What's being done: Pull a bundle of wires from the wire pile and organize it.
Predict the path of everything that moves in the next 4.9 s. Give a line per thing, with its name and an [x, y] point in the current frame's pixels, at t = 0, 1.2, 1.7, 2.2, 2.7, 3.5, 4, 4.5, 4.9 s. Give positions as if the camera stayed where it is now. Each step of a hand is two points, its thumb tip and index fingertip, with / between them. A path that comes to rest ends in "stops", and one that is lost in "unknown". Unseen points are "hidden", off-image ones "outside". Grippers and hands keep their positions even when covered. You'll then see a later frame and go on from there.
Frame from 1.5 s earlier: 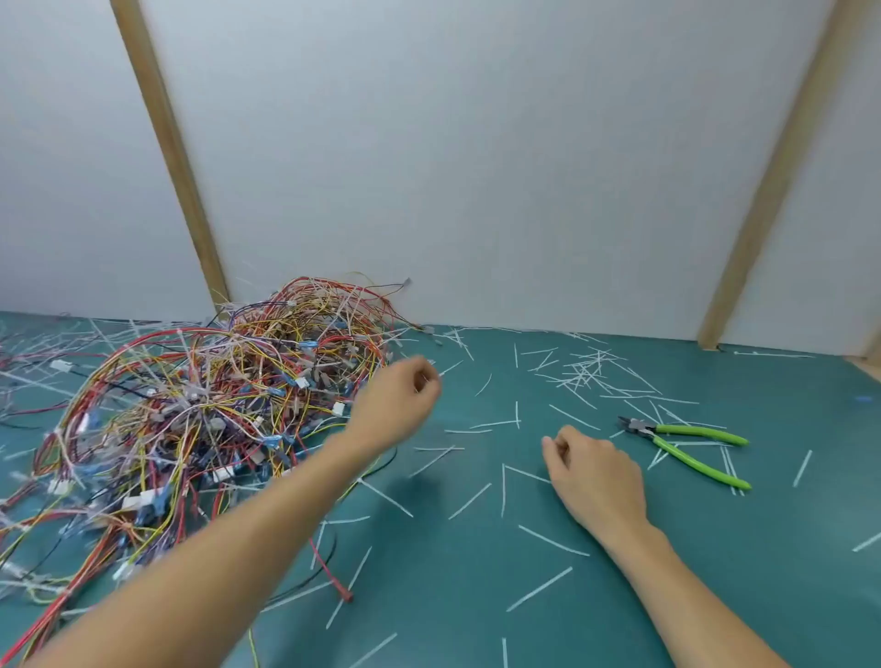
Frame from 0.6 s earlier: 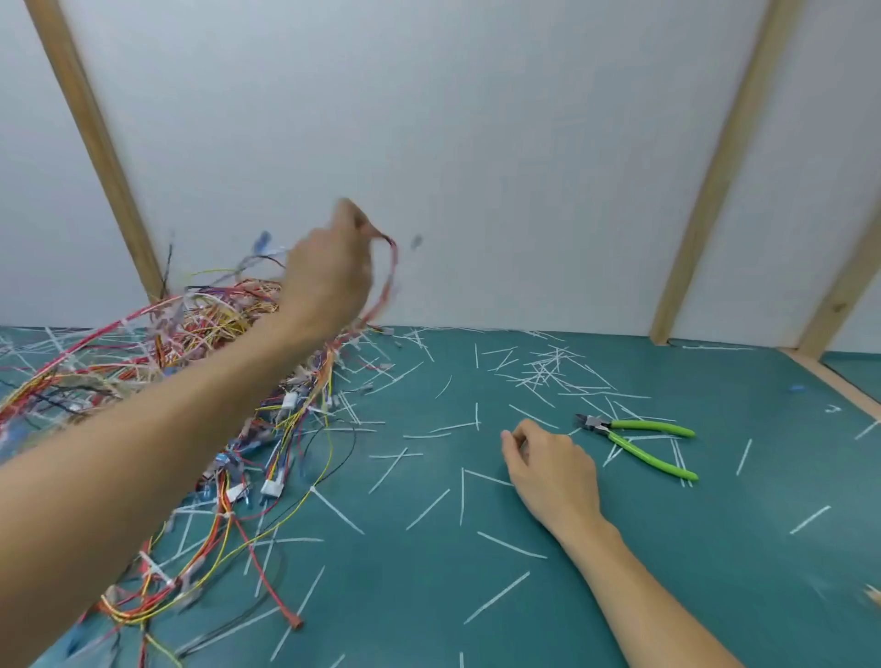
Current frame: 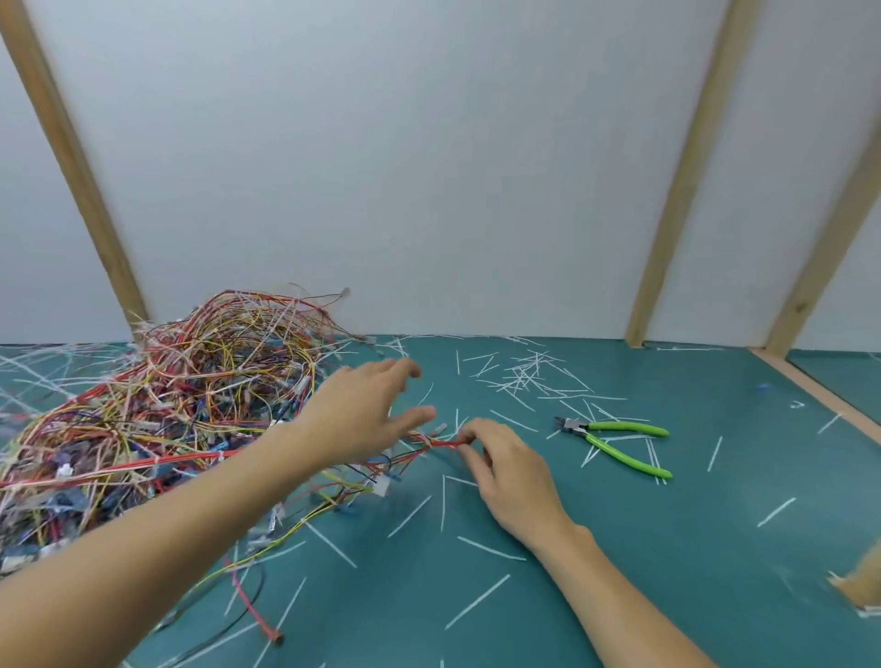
multicolored wire bundle with connectors: [413, 446] [422, 414] [440, 433] [468, 423] [558, 445] [581, 425] [581, 434] [579, 468] [574, 456]
left hand: [436, 409]/[418, 379] [353, 382]/[331, 380] [209, 354]/[202, 331] [387, 434]/[381, 412] [501, 421]/[483, 420] [442, 469]/[428, 470] [515, 444]/[517, 434] [376, 473]/[371, 474] [376, 484]/[376, 471]
right hand: [461, 447]/[461, 447] [496, 407]/[494, 420] [553, 383]/[562, 403] [644, 383]/[598, 398] [474, 448]/[486, 382] [570, 418]/[551, 415] [582, 412]/[566, 404] [463, 440]/[468, 383] [434, 483]/[428, 481]

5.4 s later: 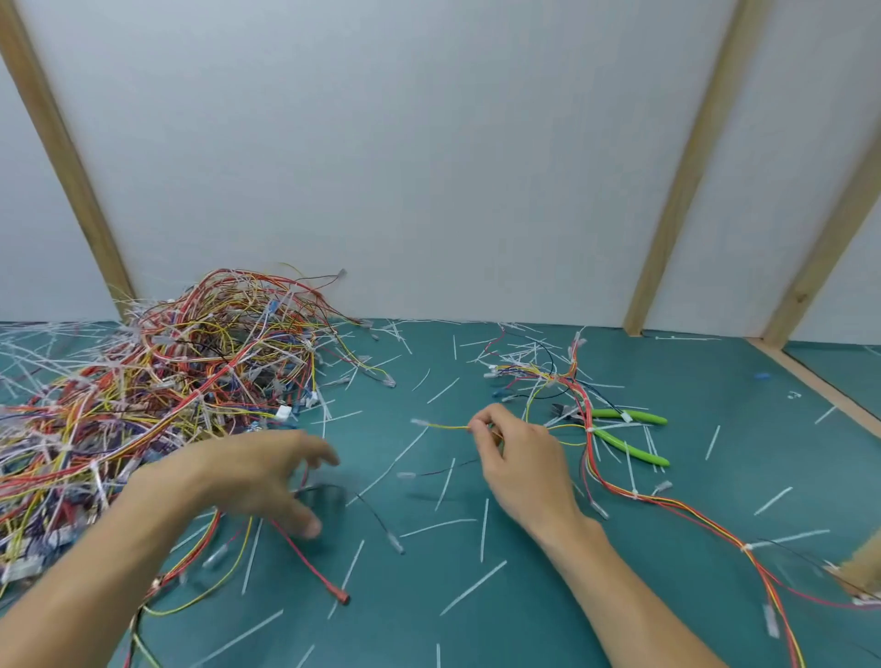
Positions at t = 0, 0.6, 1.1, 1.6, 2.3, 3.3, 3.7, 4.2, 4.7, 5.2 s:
multicolored wire bundle with connectors: [589, 441] [567, 423] [520, 438] [451, 434] [439, 455] [500, 420] [487, 426] [458, 446] [460, 424] [455, 439]
left hand: [323, 527]/[336, 474] [484, 468]/[493, 474] [437, 437]/[448, 443] [412, 402]/[433, 411] [432, 422]/[442, 403] [406, 405]/[377, 417] [469, 437]/[478, 430] [430, 413]/[434, 440] [400, 400]/[402, 415] [405, 405]/[399, 409]
right hand: [477, 421]/[476, 434] [532, 415]/[548, 404] [512, 415]/[517, 462] [450, 442]/[434, 425] [440, 448]/[444, 457] [491, 405]/[496, 421] [474, 412]/[478, 422] [467, 463]/[441, 409] [483, 427]/[479, 424] [447, 446]/[451, 443]

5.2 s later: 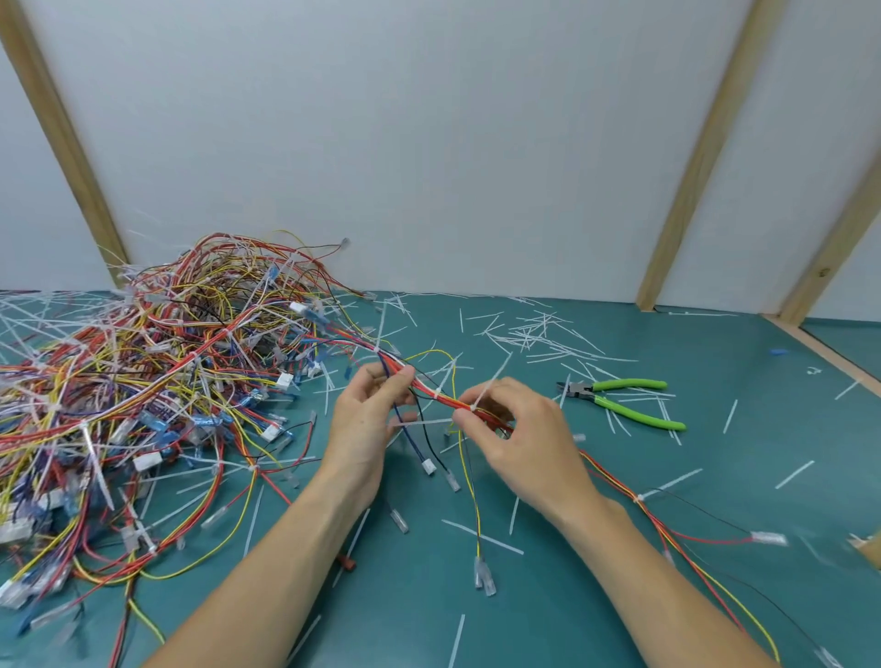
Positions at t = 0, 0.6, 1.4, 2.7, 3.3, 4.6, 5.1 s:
multicolored wire bundle with connectors: [465, 406] [469, 400] [468, 394] [470, 395] [464, 400] [432, 374] [429, 376]
left hand: [412, 371]/[407, 375] [447, 383]/[451, 407] [447, 383]/[454, 390] [431, 373]/[432, 383] [459, 392]/[468, 411] [357, 350]/[365, 355] [354, 362]/[360, 364]
right hand: [458, 413]/[461, 410] [467, 402]/[464, 396] [467, 398]/[451, 373] [470, 400]/[471, 396] [467, 404]/[456, 394] [504, 385]/[472, 414] [496, 426]/[477, 430]

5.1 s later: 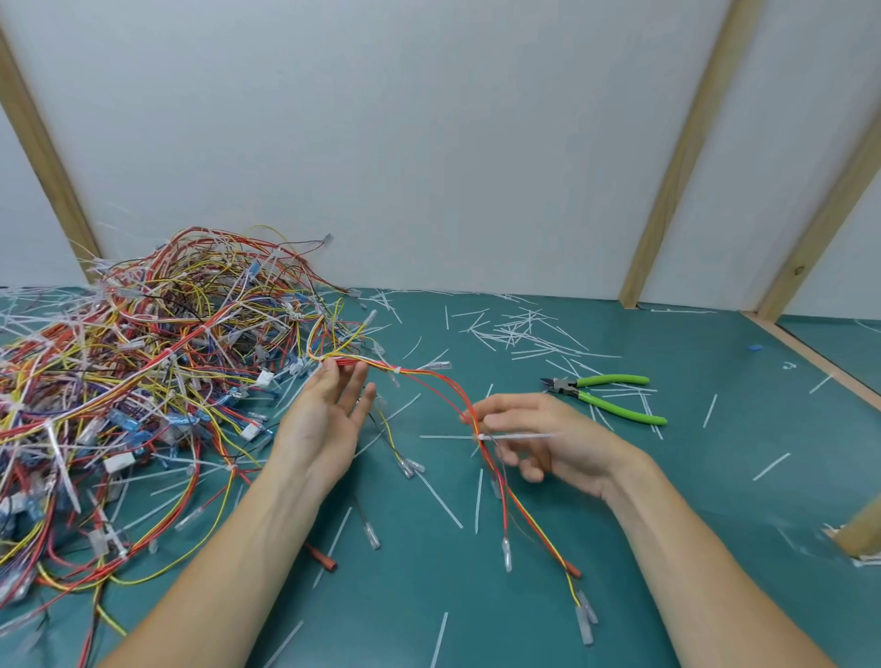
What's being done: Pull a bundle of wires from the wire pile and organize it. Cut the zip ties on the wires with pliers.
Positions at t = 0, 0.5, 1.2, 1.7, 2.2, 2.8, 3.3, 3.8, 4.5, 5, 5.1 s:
multicolored wire bundle with connectors: [413, 372] [418, 362] [453, 383] [485, 377] [544, 356] [528, 366] [523, 373] [499, 383] [520, 395] [523, 380] [519, 382]
green-handled cutting pliers: [603, 393] [603, 393] [603, 393] [603, 393] [603, 393] [603, 393] [603, 393] [603, 393] [589, 388] [597, 338] [591, 316]
left hand: [336, 358]/[342, 360] [335, 355]/[339, 359] [417, 376]/[431, 386] [496, 452]/[501, 451] [376, 372]/[387, 362] [475, 426]/[489, 429] [424, 387]/[445, 401] [419, 376]/[439, 399] [428, 385]/[437, 377] [425, 381]/[431, 383] [426, 387]/[432, 389]
right hand: [480, 422]/[461, 426] [473, 409]/[470, 416] [503, 346]/[493, 342] [482, 369]/[479, 392] [557, 339]/[550, 342] [533, 343]/[522, 339] [525, 345]/[513, 345] [493, 367]/[490, 386] [593, 412]/[584, 385] [619, 352]/[612, 339] [620, 338]/[607, 322]

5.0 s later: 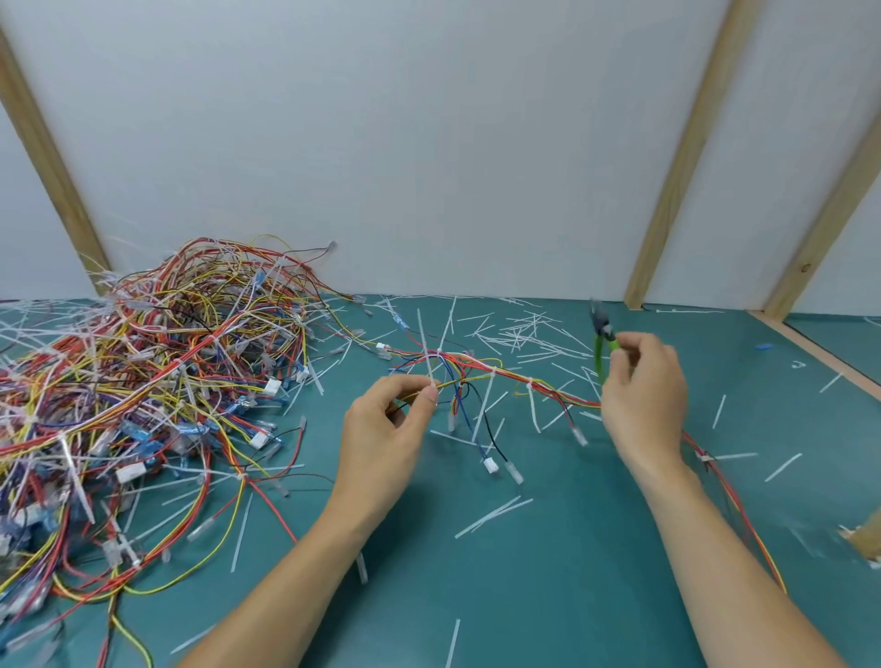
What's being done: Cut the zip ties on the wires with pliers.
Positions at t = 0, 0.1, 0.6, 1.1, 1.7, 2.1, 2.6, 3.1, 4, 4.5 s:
multicolored wire bundle with connectors: [530, 384] [525, 386] [520, 388] [487, 382] [475, 376] [472, 392] [460, 405] [459, 404] [444, 391] [442, 392]
green-handled cutting pliers: [603, 342] [597, 320] [635, 321] [500, 347] [554, 348] [503, 369] [488, 373] [483, 376] [486, 387] [484, 388]
left hand: [432, 387]/[438, 389] [433, 393]/[439, 395] [435, 398]/[434, 420] [454, 399]/[461, 416] [437, 385]/[451, 406] [453, 398]/[459, 406] [435, 388]/[433, 388] [443, 393]/[449, 397] [409, 375]/[412, 382] [408, 376]/[412, 386]
right hand: [625, 354]/[618, 342] [626, 341]/[613, 324] [638, 305]/[628, 299] [519, 345]/[490, 342] [526, 330]/[511, 348] [480, 401]/[471, 384] [456, 404]/[460, 413] [450, 405]/[458, 415] [476, 406]/[491, 382] [473, 408]/[487, 384]

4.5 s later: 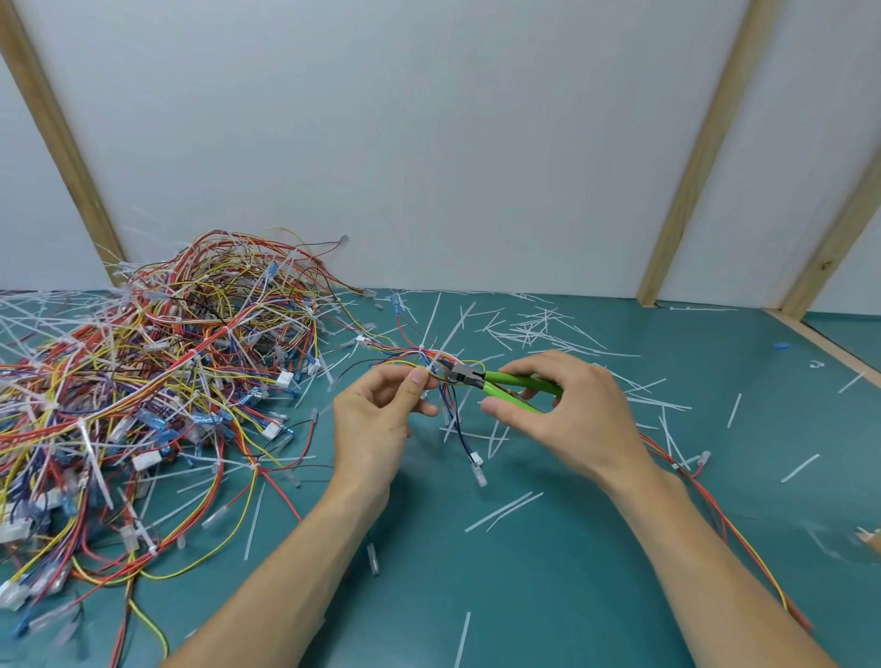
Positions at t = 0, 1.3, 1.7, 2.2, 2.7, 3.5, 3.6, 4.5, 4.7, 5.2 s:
multicolored wire bundle with connectors: [454, 386] [455, 385] [460, 385] [497, 390] [485, 388] [459, 374] [460, 375] [458, 382] [456, 383] [452, 396]
green-handled cutting pliers: [498, 381] [480, 392] [485, 392] [538, 335] [508, 367] [494, 376] [492, 378] [489, 375] [488, 376] [483, 386]
left hand: [420, 369]/[424, 379] [423, 370]/[431, 382] [425, 373]/[431, 386] [431, 377]/[437, 386] [451, 371]/[457, 433] [417, 359]/[420, 361] [413, 357]/[418, 361] [421, 356]/[424, 367] [418, 358]/[424, 367] [406, 351]/[414, 379]
right hand: [485, 402]/[500, 378] [485, 398]/[484, 402] [484, 398]/[488, 398] [527, 338]/[530, 355] [492, 394]/[515, 379] [471, 398]/[499, 382] [472, 398]/[498, 383] [476, 400]/[497, 372] [477, 401]/[495, 375] [472, 409]/[491, 383]

